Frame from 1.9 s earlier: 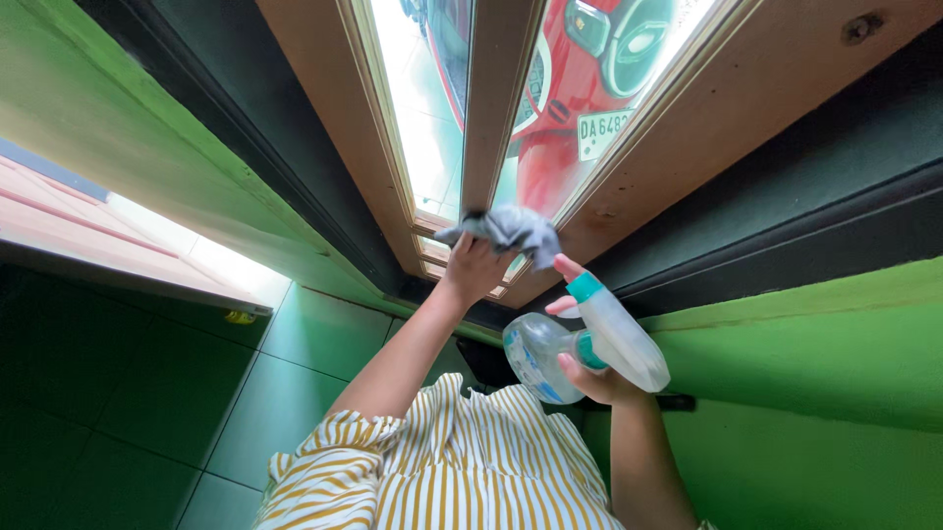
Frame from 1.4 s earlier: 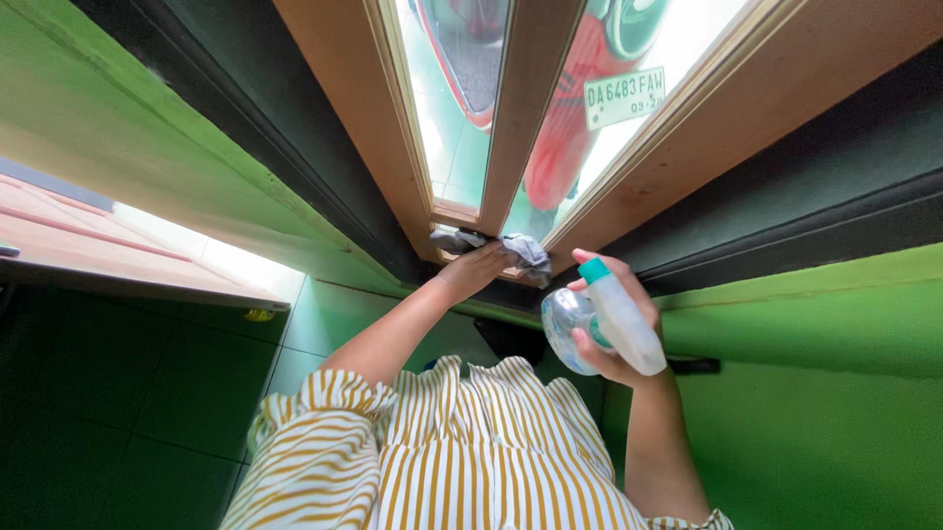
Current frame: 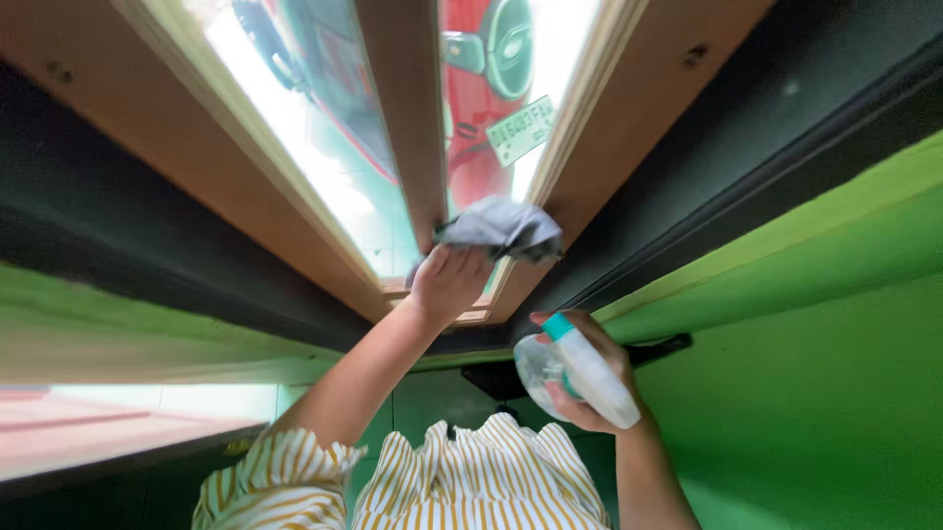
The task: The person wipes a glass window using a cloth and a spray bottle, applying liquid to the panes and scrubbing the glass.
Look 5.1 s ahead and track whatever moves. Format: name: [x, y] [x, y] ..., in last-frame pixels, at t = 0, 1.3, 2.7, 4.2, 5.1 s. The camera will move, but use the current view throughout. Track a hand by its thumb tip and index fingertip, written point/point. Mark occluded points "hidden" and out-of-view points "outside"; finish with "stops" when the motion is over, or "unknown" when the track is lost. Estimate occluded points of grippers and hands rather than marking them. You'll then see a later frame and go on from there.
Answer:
gray cloth: [497, 230] [467, 264] [475, 243] [551, 6] outside
clear spray bottle with teal nozzle: [570, 375] [591, 392] [586, 389] [584, 396] [573, 388]
left hand: [481, 261]/[477, 261] [467, 281]/[463, 274] [473, 264]/[479, 243] [482, 107]/[496, 39] [512, 25]/outside
right hand: [550, 384]/[545, 325] [570, 397]/[568, 347] [564, 396]/[561, 347] [562, 396]/[561, 354] [554, 398]/[548, 354]

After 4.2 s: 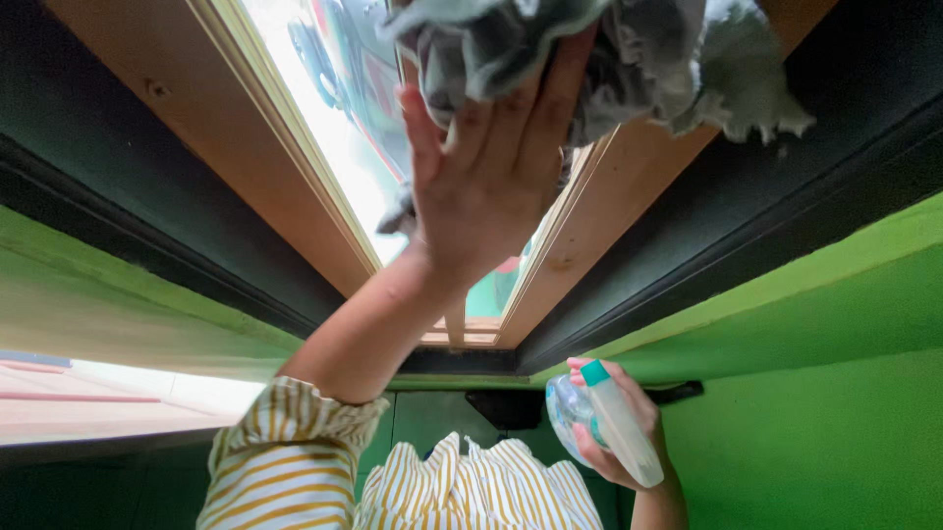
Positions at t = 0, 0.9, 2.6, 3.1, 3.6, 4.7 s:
gray cloth: [597, 66] [627, 8] hidden [519, 244] outside outside
clear spray bottle with teal nozzle: [598, 423] [589, 414] [594, 382] [605, 383] stops
left hand: [528, 145]/[546, 90] [563, 82]/outside unknown
right hand: [577, 421]/[579, 379] [569, 421]/[566, 377] [577, 388]/[577, 336] [587, 390]/[583, 343] stops

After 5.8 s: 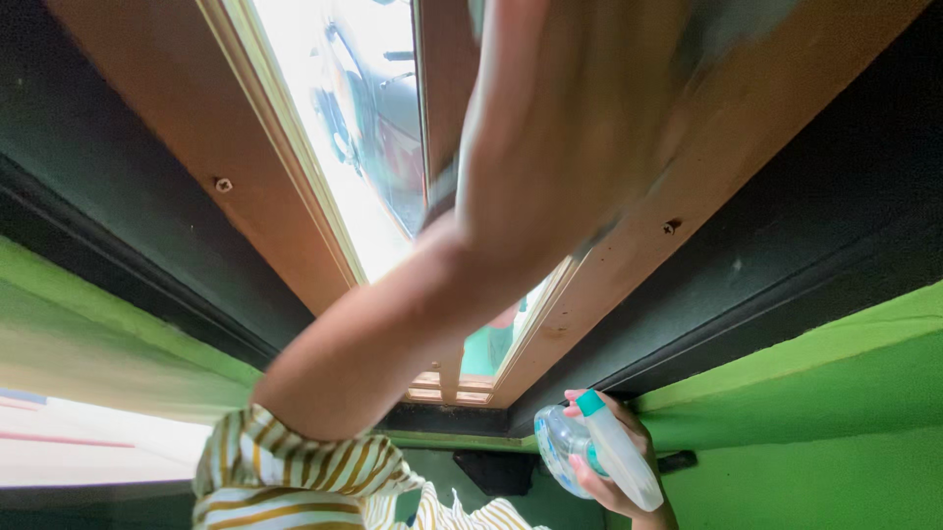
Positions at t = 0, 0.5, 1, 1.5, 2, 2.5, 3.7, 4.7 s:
gray cloth: [707, 44] outside outside [494, 337] [646, 146] [494, 364] [509, 388] [485, 398]
clear spray bottle with teal nozzle: [592, 450] [590, 445] [586, 437] [584, 450] [589, 464] [601, 466] [587, 483] [472, 447]
left hand: [654, 148]/[614, 113] [624, 120]/[595, 22] [680, 76]/outside [492, 366]/[489, 368] [588, 227]/[605, 171] [502, 389]/[499, 375] [507, 422]/[510, 383] [489, 483]/[465, 426]
right hand: [576, 458]/[575, 414] [578, 452]/[577, 404] [576, 450]/[576, 403] [569, 454]/[568, 410] [569, 465]/[571, 422] [583, 468]/[582, 427] [570, 497]/[560, 437] [471, 508]/[488, 413]

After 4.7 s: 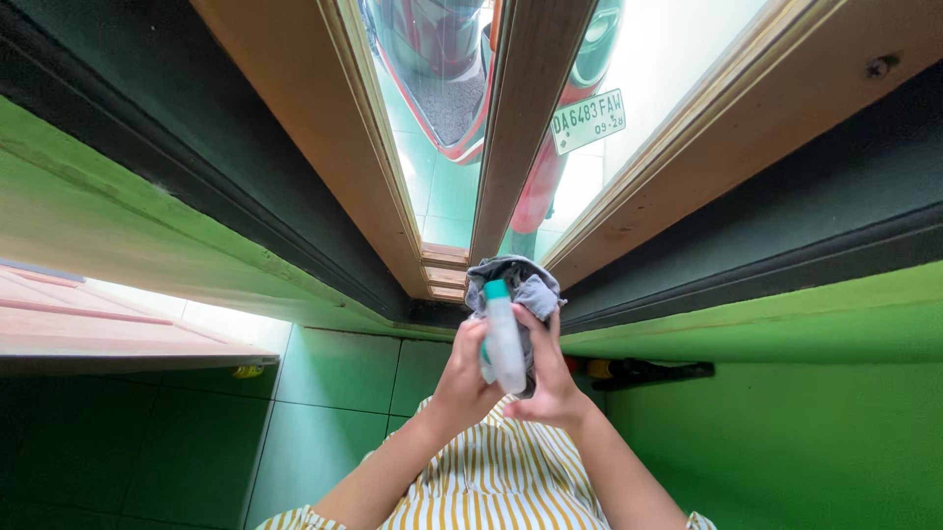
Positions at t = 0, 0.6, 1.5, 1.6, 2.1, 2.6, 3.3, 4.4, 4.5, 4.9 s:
gray cloth: [520, 291] [590, 162] [500, 286] [498, 287] [559, 186] [540, 248] [505, 280] [552, 237] [561, 220] [516, 285]
clear spray bottle with teal nozzle: [500, 342] [464, 357] [454, 384] [448, 385] [467, 388] [457, 390] [467, 391] [438, 385] [441, 388] [447, 393]
left hand: [515, 376]/[493, 321] [487, 378]/[465, 345] [472, 400]/[456, 373] [464, 404]/[447, 374] [480, 408]/[469, 375] [473, 414]/[457, 379] [484, 419]/[468, 378] [459, 394]/[443, 377] [461, 394]/[444, 374] [462, 408]/[445, 378]
right hand: [503, 398]/[522, 307] [554, 219]/[581, 181] [497, 296]/[504, 276] [496, 301]/[501, 281] [513, 227]/[524, 208] [518, 267]/[516, 254] [494, 296]/[486, 282] [545, 251]/[540, 238] [543, 242]/[550, 226] [510, 303]/[502, 295]

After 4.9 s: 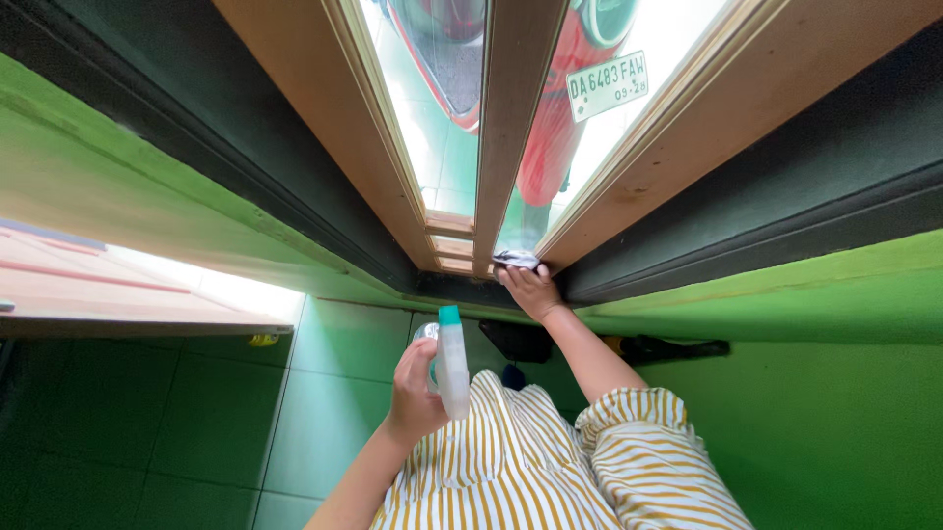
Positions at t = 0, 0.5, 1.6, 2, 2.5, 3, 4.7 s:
gray cloth: [516, 261] [575, 84] [517, 178] [501, 260] [526, 144] [522, 221] outside
clear spray bottle with teal nozzle: [446, 364] [450, 362] [444, 357] [444, 354] [451, 359] [448, 360] [393, 342]
left hand: [462, 379]/[444, 348] [471, 368]/[454, 348] [464, 367]/[448, 344] [463, 366]/[447, 345] [471, 371]/[456, 346] [468, 371]/[451, 349] [418, 359]/[398, 332]
right hand: [510, 279]/[502, 271] [549, 144]/[589, 70] [508, 195]/[521, 181] [498, 271]/[495, 254] [510, 166]/[525, 127] [521, 233]/[525, 198] unknown

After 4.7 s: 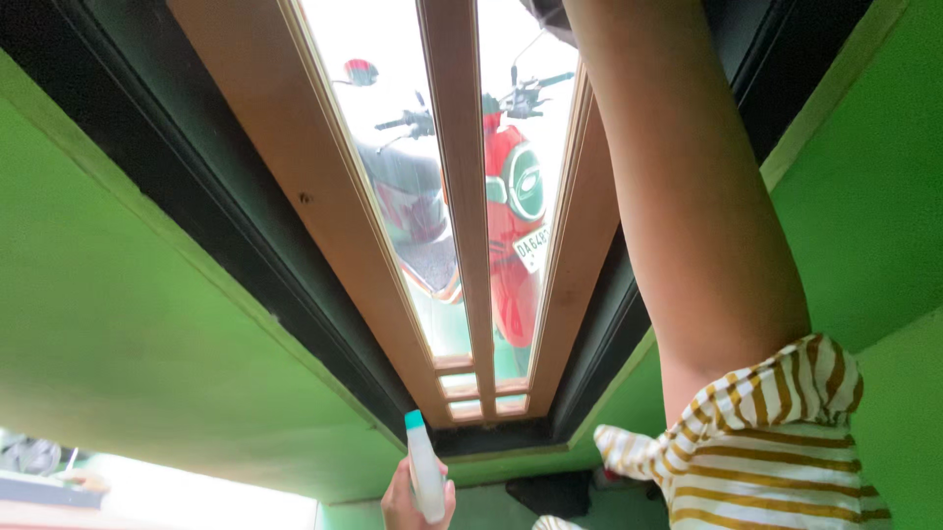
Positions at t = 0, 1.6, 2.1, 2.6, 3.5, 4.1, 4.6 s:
gray cloth: [548, 18] [480, 269] [494, 362] [483, 344] [466, 312] [473, 313] [437, 257]
clear spray bottle with teal nozzle: [424, 471] outside outside outside outside outside outside
left hand: [449, 487]/[427, 459] outside outside outside outside outside outside
right hand: [529, 7]/outside [497, 268]/[483, 257] [486, 379]/[478, 367] [370, 289]/[350, 276] [461, 334]/[441, 312] [471, 347]/[452, 317] [436, 284]/[433, 256]

